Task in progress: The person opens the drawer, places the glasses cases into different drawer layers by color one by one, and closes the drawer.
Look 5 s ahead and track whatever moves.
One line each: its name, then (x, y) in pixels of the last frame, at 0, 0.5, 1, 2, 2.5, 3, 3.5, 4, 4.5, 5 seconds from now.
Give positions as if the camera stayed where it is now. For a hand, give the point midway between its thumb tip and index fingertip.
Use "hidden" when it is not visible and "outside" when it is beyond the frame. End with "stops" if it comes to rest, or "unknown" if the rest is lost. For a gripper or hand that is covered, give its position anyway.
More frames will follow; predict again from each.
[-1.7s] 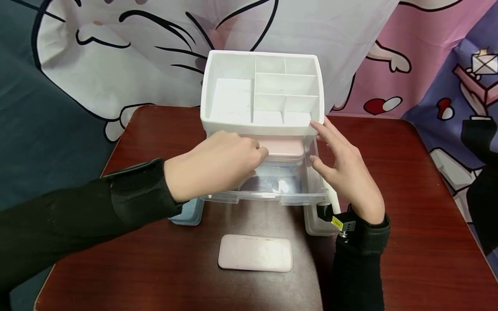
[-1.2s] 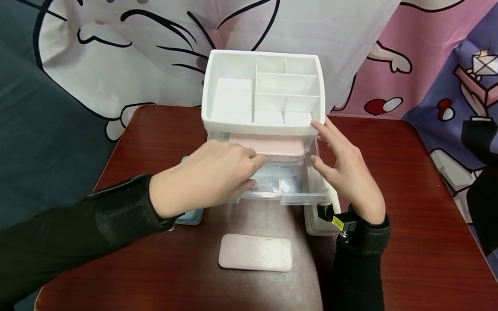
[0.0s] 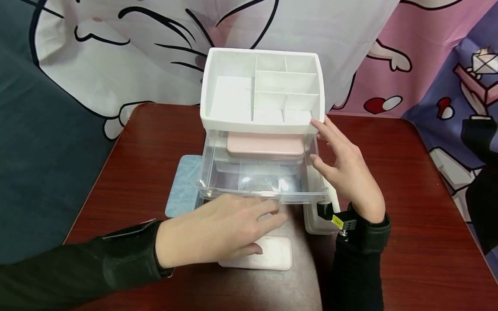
pale pink glasses case: (258, 253) (258, 253) (258, 253) (257, 252) (257, 252) (257, 253) (257, 254) (265, 256) (273, 256) (274, 239)
left hand: (265, 236) (258, 242) (249, 249) (248, 262) (246, 258) (246, 259) (246, 259) (252, 262) (254, 261) (252, 242)

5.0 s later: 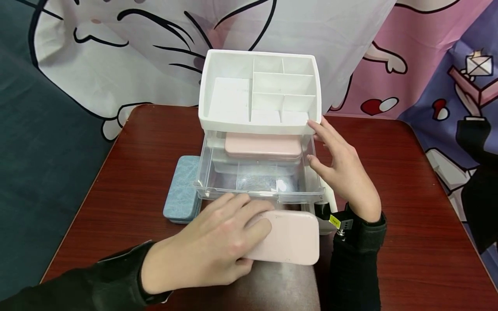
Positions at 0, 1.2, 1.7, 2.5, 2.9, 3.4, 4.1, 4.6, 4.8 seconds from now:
pale pink glasses case: (271, 236) (267, 187) (264, 178) (267, 172) stops
left hand: (249, 241) (243, 194) (244, 184) (254, 176) (254, 173) (257, 169) (267, 171) stops

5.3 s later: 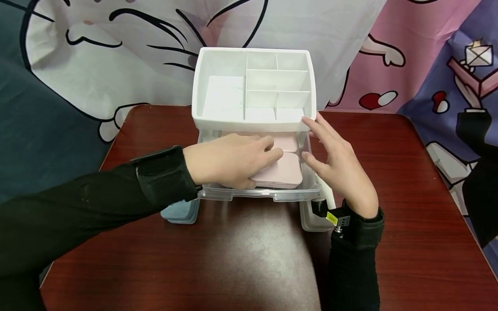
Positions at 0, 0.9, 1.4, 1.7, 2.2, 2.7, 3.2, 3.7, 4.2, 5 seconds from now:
left hand: (259, 171) (255, 172) (253, 170) (254, 167) (257, 170) (248, 164) (232, 164) (223, 162) (224, 160) (227, 156)
right hand: (299, 137) (298, 137) (297, 137) (295, 137) (295, 137) (294, 136) (290, 140) (281, 166) (282, 161) (281, 157)

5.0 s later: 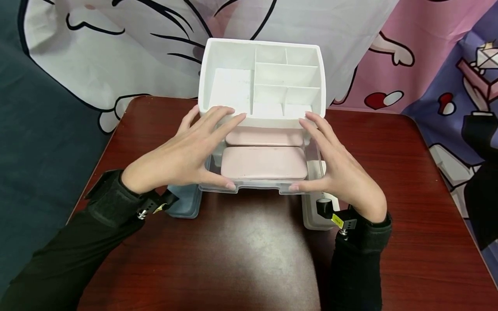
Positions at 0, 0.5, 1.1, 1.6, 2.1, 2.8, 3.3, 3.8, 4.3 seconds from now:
pale pink glasses case: (264, 163) (264, 151) (263, 144) (263, 138) (263, 136) (263, 133) (264, 131) (264, 129) hidden
clear plastic drawer: (263, 162) (262, 155) (262, 151) (262, 147) (262, 144) (262, 142) (262, 140) (261, 138) (260, 136)
left hand: (235, 153) (234, 144) (233, 139) (234, 136) (234, 132) (234, 127) (234, 125) stops
right hand: (289, 155) (290, 147) (289, 141) (289, 138) (288, 135) (288, 132) (288, 129) (290, 125) (291, 124)

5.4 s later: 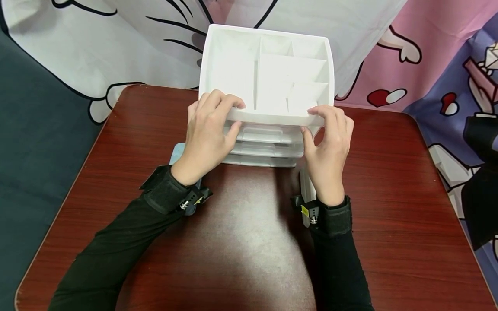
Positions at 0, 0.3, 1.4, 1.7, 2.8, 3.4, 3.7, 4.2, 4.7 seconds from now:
left hand: (235, 114) (235, 113) (235, 114) (240, 114) (257, 163) (253, 154) (254, 150) stops

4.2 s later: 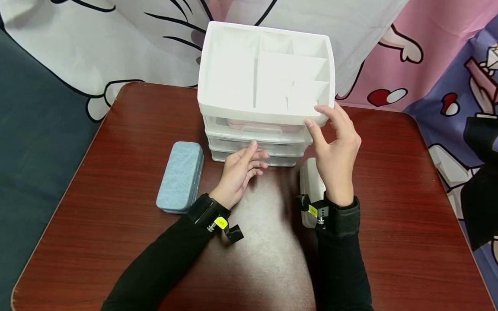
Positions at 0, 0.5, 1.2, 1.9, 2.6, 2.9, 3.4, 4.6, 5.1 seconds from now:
clear plastic drawer: (257, 147) (257, 150) (258, 153) (258, 158) (257, 164) (257, 166) (257, 168) (256, 174) (255, 175)
left hand: (254, 146) (255, 149) (255, 156) (255, 166) (255, 176) (255, 179) (255, 184) (254, 197) (253, 199)

